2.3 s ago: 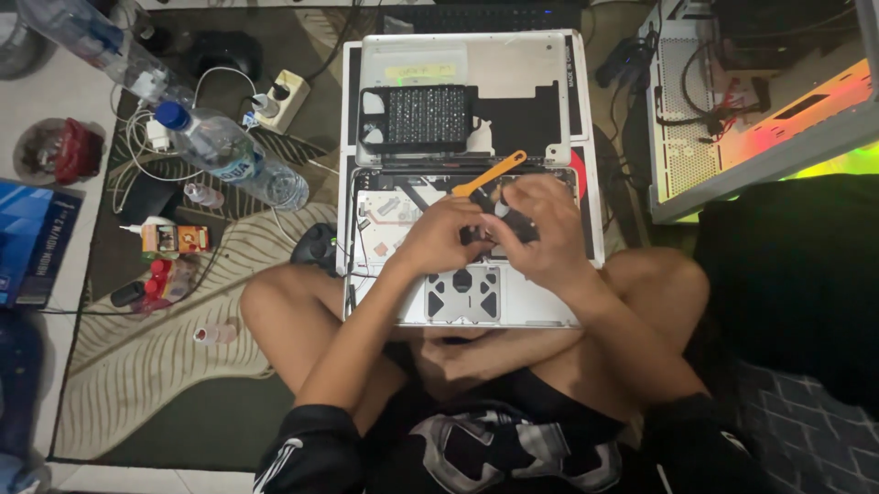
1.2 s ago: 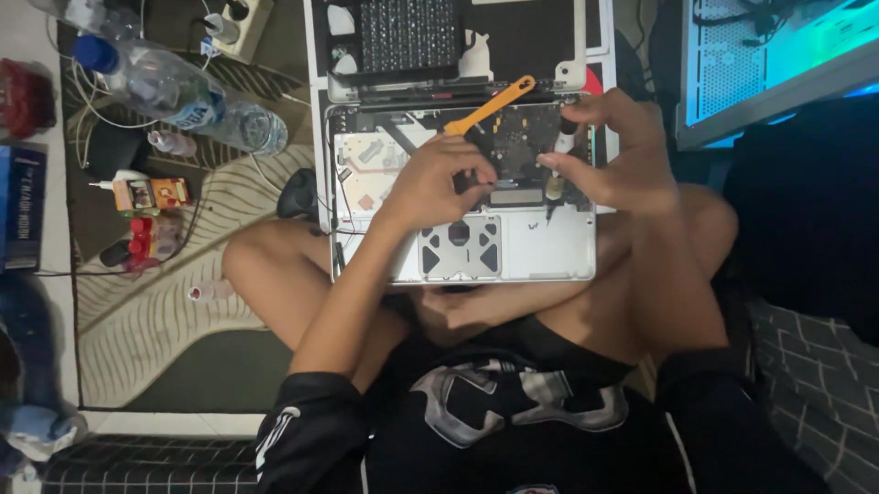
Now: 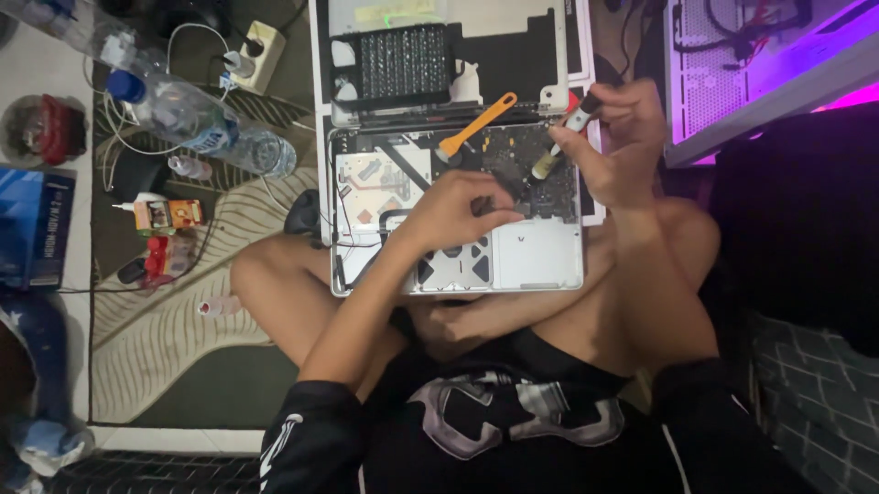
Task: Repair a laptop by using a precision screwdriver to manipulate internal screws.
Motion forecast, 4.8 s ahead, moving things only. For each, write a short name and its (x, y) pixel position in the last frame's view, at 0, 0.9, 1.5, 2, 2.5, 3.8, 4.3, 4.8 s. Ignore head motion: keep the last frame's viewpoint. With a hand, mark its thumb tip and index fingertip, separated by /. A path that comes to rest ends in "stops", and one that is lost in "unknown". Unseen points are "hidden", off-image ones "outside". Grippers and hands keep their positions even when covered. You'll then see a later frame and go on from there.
black and silver precision screwdriver: (563, 137) (565, 130) (559, 133) (556, 134) (555, 136) (530, 150) stops
left hand: (521, 218)/(512, 217) (502, 203)/(502, 204) (502, 204)/(501, 204) (503, 205)/(499, 206) (498, 204)/(497, 206) (499, 209)/(496, 210) stops
right hand: (556, 126)/(597, 101) (567, 120)/(613, 86) (556, 124)/(602, 88) (550, 123)/(593, 96) (549, 128)/(593, 96) (521, 160)/(553, 109) (528, 154)/(557, 104) (521, 159)/(552, 109)

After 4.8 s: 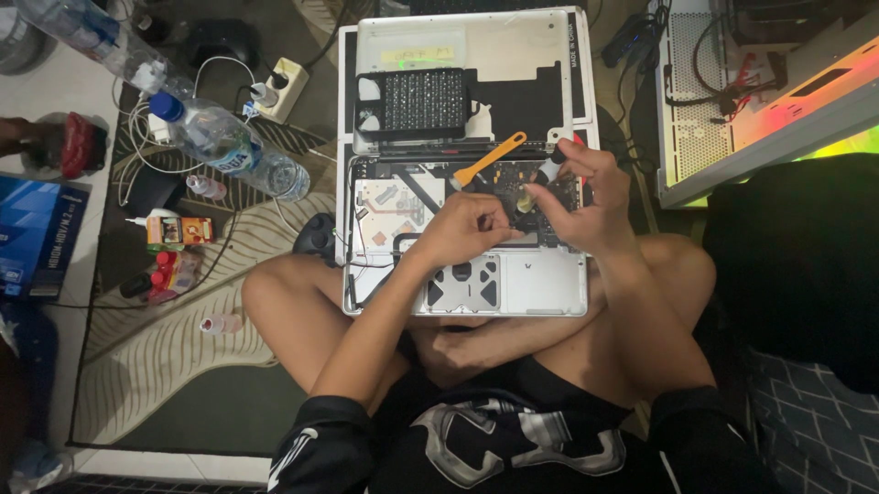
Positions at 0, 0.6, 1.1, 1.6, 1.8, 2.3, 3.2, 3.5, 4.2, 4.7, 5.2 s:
black and silver precision screwdriver: (541, 180) (539, 178) (540, 178) (555, 170) (586, 158) (566, 181) (561, 185) (569, 173) (562, 176) stops
left hand: (512, 236)/(506, 236) (515, 237)/(505, 236) (516, 237)/(506, 237) (521, 245)/(512, 229) (524, 242)/(511, 227) (521, 239)/(527, 221) (519, 233)/(528, 229) (527, 240)/(533, 224) (523, 237)/(522, 233) (514, 230)/(516, 228) (515, 231)/(513, 230)
right hand: (534, 187)/(565, 143) (534, 191)/(559, 141) (532, 188)/(558, 140) (544, 173)/(570, 152) (578, 153)/(627, 115) (553, 186)/(584, 146) (547, 191)/(564, 149) (561, 170)/(591, 161) (553, 175)/(582, 171) (548, 182)/(575, 163) (550, 180)/(598, 129)

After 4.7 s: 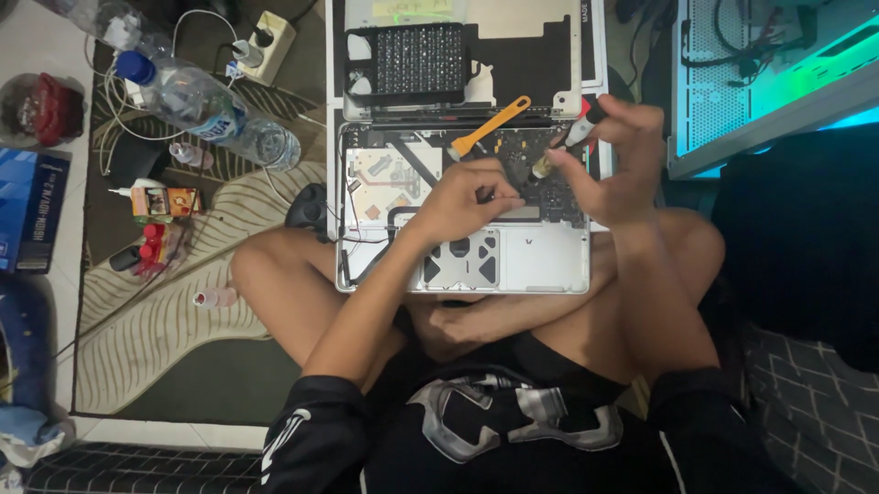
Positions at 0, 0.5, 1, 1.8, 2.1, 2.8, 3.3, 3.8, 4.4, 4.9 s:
black and silver precision screwdriver: (564, 143) (564, 143) (560, 144) (584, 155) (574, 156) (568, 161) (567, 163) (569, 167) (576, 173) (576, 173)
left hand: (517, 205)/(518, 202) (517, 206)/(515, 205) (515, 206)/(512, 203) (523, 211)/(526, 193) (521, 211)/(527, 195) (521, 209)/(527, 198) (540, 205)/(538, 199) (544, 205)/(545, 203) stops
right hand: (554, 153)/(585, 132) (557, 151)/(611, 94) (559, 157)/(611, 97) (571, 162)/(609, 127) (561, 166)/(597, 135) (554, 167)/(591, 133) (553, 181)/(579, 136) (554, 176)/(574, 143) (566, 178)/(576, 148) (564, 179)/(588, 152)

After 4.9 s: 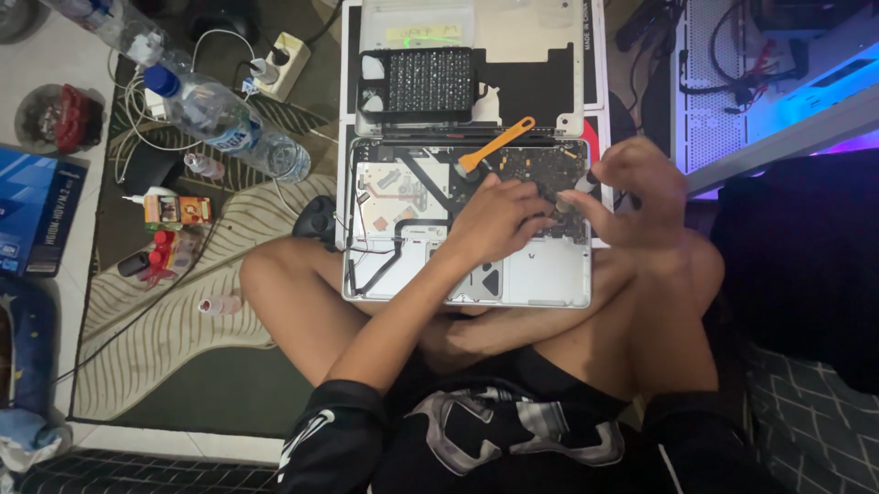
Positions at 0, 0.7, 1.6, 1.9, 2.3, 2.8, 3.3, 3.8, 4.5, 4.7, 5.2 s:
right hand: (567, 195)/(590, 170) (565, 207)/(584, 185) (576, 189)/(602, 166) (582, 189)/(615, 169) (571, 192)/(595, 168) (578, 197)/(616, 168) (578, 194)/(663, 166) (576, 196)/(603, 166) (582, 194)/(602, 164) (576, 198)/(599, 170) (580, 197)/(611, 170)

